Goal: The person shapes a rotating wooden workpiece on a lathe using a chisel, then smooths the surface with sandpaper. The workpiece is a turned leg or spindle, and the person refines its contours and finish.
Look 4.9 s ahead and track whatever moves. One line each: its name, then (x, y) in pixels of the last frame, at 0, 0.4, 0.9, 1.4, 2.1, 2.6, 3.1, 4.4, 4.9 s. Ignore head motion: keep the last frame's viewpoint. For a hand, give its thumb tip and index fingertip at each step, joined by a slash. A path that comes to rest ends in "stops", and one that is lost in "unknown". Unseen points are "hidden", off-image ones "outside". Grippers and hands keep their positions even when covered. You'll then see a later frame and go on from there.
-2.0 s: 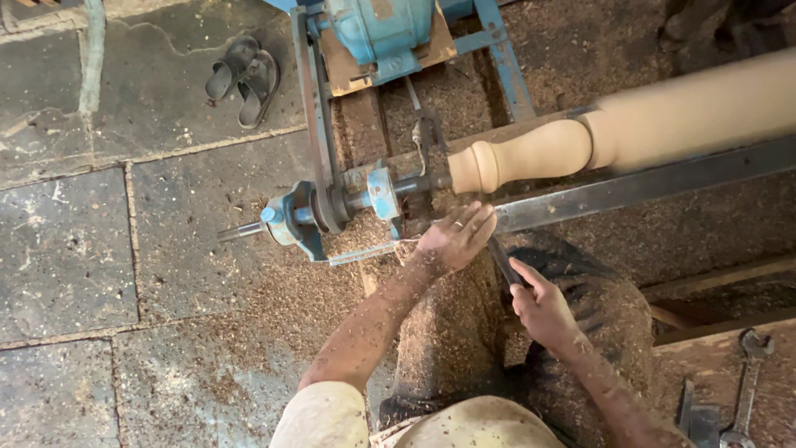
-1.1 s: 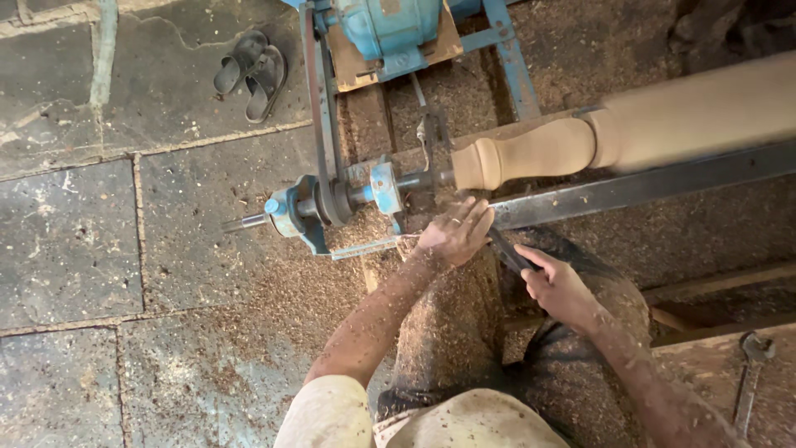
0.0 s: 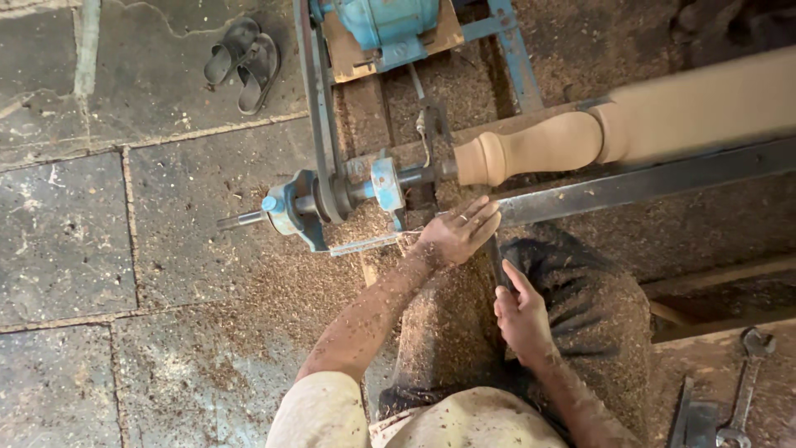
dark steel turning chisel: (500, 264) (500, 260) (507, 257) (511, 255) (491, 266) (502, 267) (530, 277) (622, 240) (623, 235)
left hand: (480, 236)/(495, 214) (480, 232)/(493, 212) (485, 230)/(492, 209) (488, 236)/(489, 210) (478, 238)/(492, 217) (475, 235)/(488, 215) (493, 273)/(502, 239) (572, 220)/(595, 201) (576, 217)/(596, 198)
right hand: (498, 291)/(503, 264) (505, 287)/(506, 259) (518, 283)/(514, 253) (522, 277)/(516, 248) (488, 296)/(495, 269) (505, 290)/(504, 261) (525, 292)/(517, 259) (612, 277)/(607, 246) (611, 272)/(607, 244)

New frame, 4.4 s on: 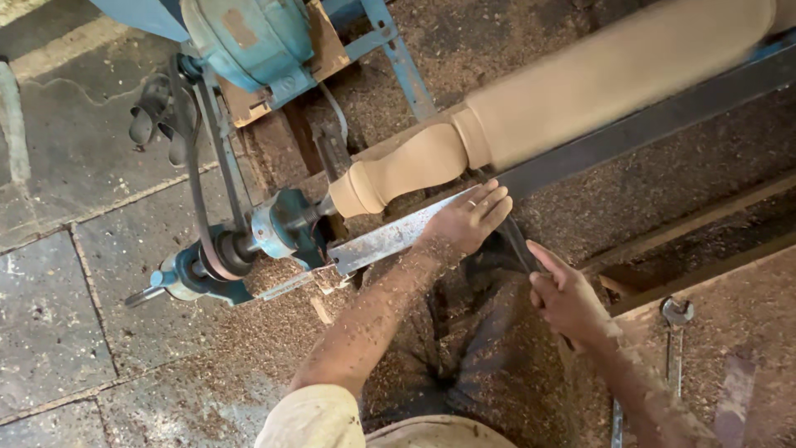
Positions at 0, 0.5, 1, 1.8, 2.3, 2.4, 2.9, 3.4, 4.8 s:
dark steel turning chisel: (519, 246) (518, 241) (518, 246) outside outside outside hidden hidden hidden
reddish sandpaper strip: (735, 398) (735, 398) (735, 398) (735, 398) (729, 428) (718, 389) (554, 269) (483, 237) (454, 186)
left hand: (488, 223)/(506, 200) (490, 220)/(505, 197) (485, 222)/(502, 198) (314, 298)/(302, 266) (343, 295)/(342, 276) (377, 298)/(369, 283) (316, 328)/(311, 294) (304, 300)/(314, 293) (425, 124)/(436, 125)
right hand: (532, 279)/(528, 244) (530, 274)/(527, 242) (532, 279)/(529, 246) (611, 436)/(606, 440) (720, 446)/(716, 446) (716, 394)/(728, 395) (576, 245)/(579, 233) (513, 281)/(514, 280) (452, 184)/(448, 167)

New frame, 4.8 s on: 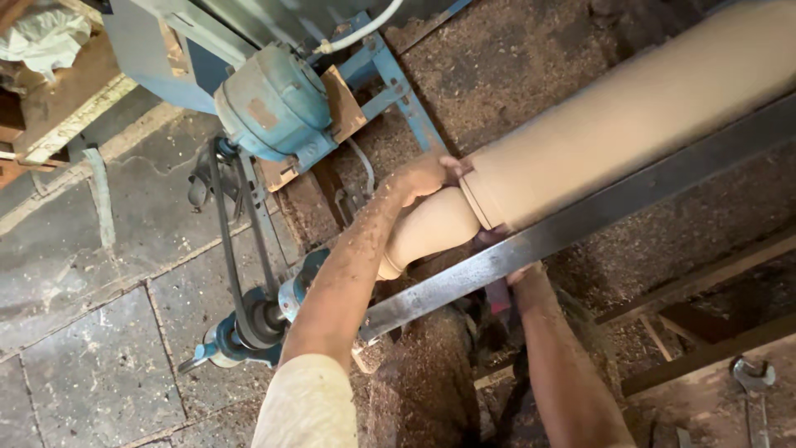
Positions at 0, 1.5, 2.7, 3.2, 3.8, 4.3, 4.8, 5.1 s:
left hand: (457, 180)/(468, 179) (460, 181)/(476, 170) (471, 183)/(471, 180) (471, 180)/(477, 171) (466, 174)/(478, 164) (460, 181)/(481, 170) (458, 189)/(459, 189) (454, 185)/(449, 186)
right hand: (487, 237)/(482, 219) (485, 227)/(481, 211) (489, 223)/(483, 213) (492, 221)/(485, 214) stops

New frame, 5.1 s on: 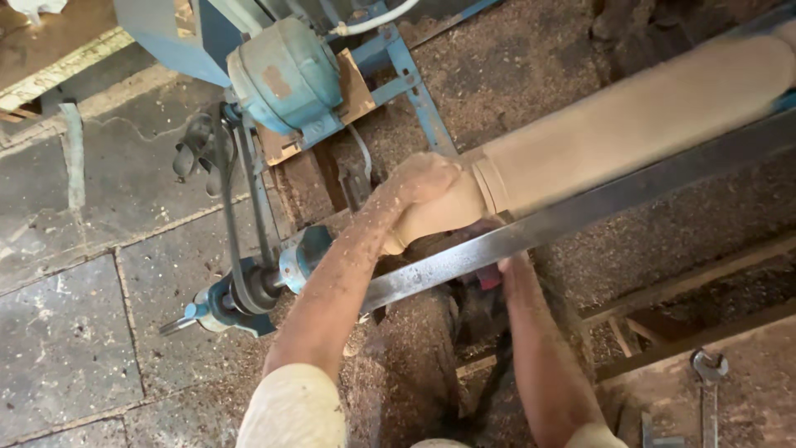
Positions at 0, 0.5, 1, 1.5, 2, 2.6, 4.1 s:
reddish sandpaper strip: (486, 229) (483, 303) (483, 246) (482, 244) (483, 247) (477, 249) (478, 259)
left hand: (455, 177)/(450, 177) (466, 292)/(467, 278) (481, 191)/(482, 178) (479, 181)/(477, 166) (482, 184)/(481, 168) (478, 181)/(472, 164) (471, 195)/(468, 184)
right hand: (488, 215)/(477, 217) (496, 330)/(498, 314) (488, 215)/(495, 224) (489, 212)/(497, 219) (489, 211)/(499, 221) (490, 213)/(494, 210) (485, 220)/(494, 216)

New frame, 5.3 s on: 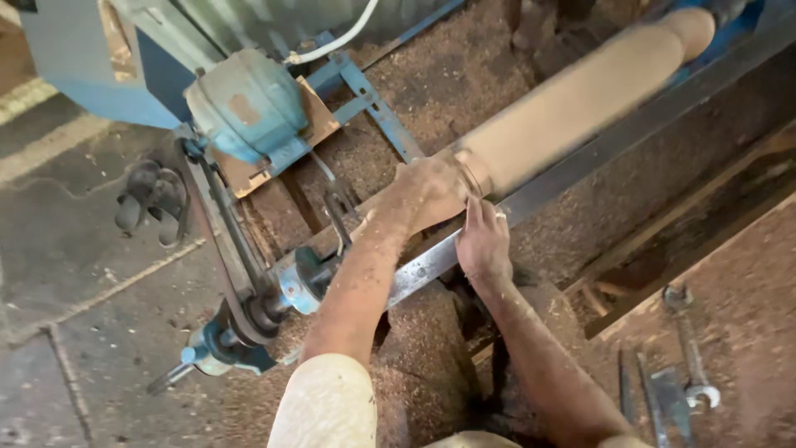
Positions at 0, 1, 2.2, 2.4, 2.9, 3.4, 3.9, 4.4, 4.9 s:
reddish sandpaper strip: (473, 193) (456, 210) (456, 204) (460, 202) (457, 205) (450, 212) (467, 195) stops
left hand: (465, 186)/(454, 181) (435, 169)/(431, 166) (437, 171)/(434, 165) (441, 163)/(426, 176) (439, 172)/(441, 161) (422, 177)/(420, 179) (450, 160)/(445, 161) (445, 163)/(439, 168) (452, 162)/(440, 174)

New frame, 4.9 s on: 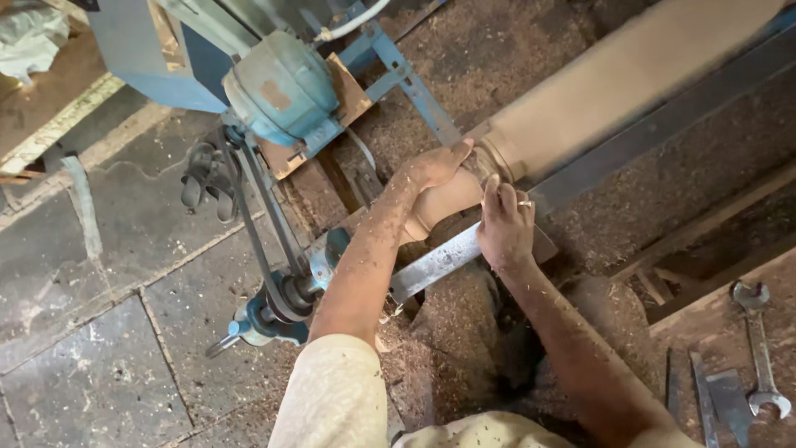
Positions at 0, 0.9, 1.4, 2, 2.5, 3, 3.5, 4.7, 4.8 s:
reddish sandpaper strip: (489, 178) (453, 222) (461, 209) (468, 244) (476, 256) (477, 258) (476, 252) (476, 240) (474, 241)
left hand: (470, 141)/(461, 153) (439, 233)/(427, 214) (448, 196)/(440, 173) (440, 203)/(431, 189) (440, 203)/(434, 183) (439, 197)/(435, 185) (441, 197)/(437, 171) (466, 166)/(470, 149) (472, 161)/(477, 145)
right hand: (488, 203)/(494, 176) (464, 232)/(461, 223) (457, 202)/(473, 208) (443, 213)/(457, 216) (443, 213)/(453, 210) (445, 214)/(460, 220) (443, 199)/(464, 215) (471, 193)/(484, 207) (473, 193)/(486, 209)

